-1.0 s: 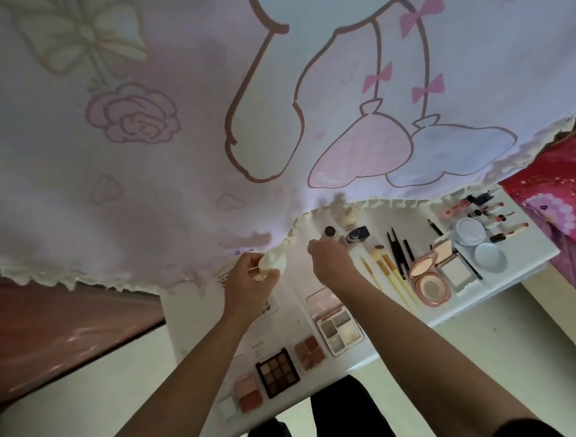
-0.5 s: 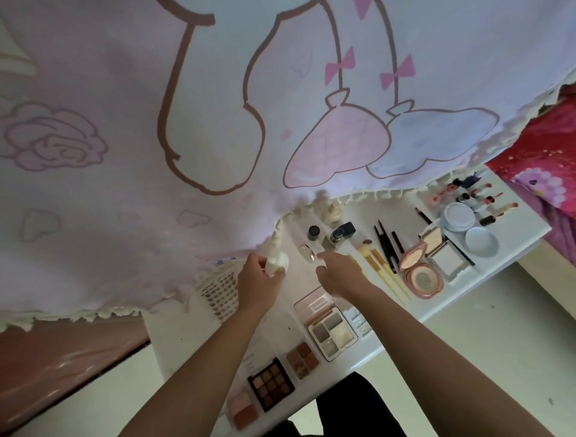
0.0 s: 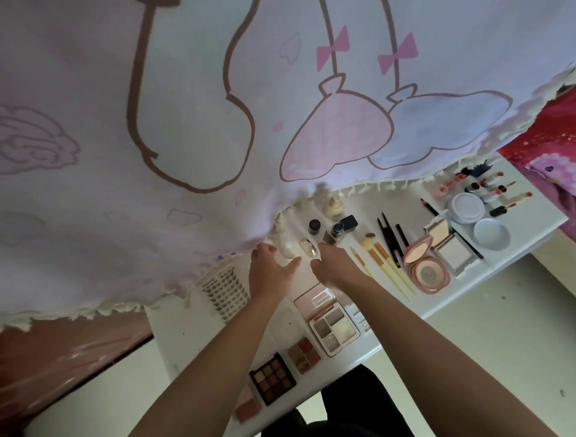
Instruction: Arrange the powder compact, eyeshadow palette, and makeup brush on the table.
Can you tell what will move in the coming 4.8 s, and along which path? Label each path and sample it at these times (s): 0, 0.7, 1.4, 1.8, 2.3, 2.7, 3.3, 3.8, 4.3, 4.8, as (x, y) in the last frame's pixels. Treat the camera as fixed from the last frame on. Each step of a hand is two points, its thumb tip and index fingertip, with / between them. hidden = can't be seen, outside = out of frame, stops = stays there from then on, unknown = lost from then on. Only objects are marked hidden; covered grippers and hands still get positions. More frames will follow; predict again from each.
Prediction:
clear false eyelash case: (226, 291) (231, 297) (211, 285) (206, 300) (198, 311) (197, 312) (202, 303) (211, 296) (187, 286) (179, 308)
left hand: (299, 256)/(276, 252) (200, 299)/(209, 304) (161, 291)/(174, 286) (157, 315)/(175, 288) (160, 358)/(167, 283) (149, 341)/(163, 288) (128, 308)/(124, 290) (166, 341)/(163, 323) (138, 341)/(120, 273) (134, 365)/(133, 277)
right hand: (319, 261)/(319, 259) (239, 291)/(247, 276) (210, 298)/(226, 260) (171, 377)/(201, 301) (163, 406)/(173, 332) (163, 404)/(168, 334) (220, 329)/(211, 310) (205, 344)/(230, 257) (175, 351)/(175, 318) (150, 383)/(146, 327)

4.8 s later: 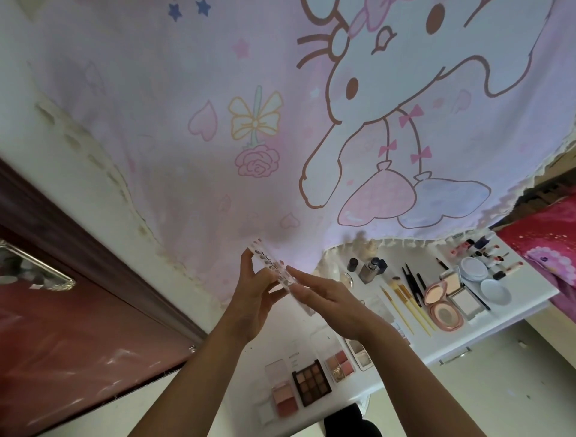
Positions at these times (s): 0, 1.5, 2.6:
clear false eyelash case: (280, 274) (276, 309) (273, 298)
left hand: (282, 274)/(272, 240) (247, 325)/(248, 317) (254, 316)/(246, 304)
right hand: (294, 280)/(282, 263) (282, 275)/(277, 273) (296, 294)/(290, 277)

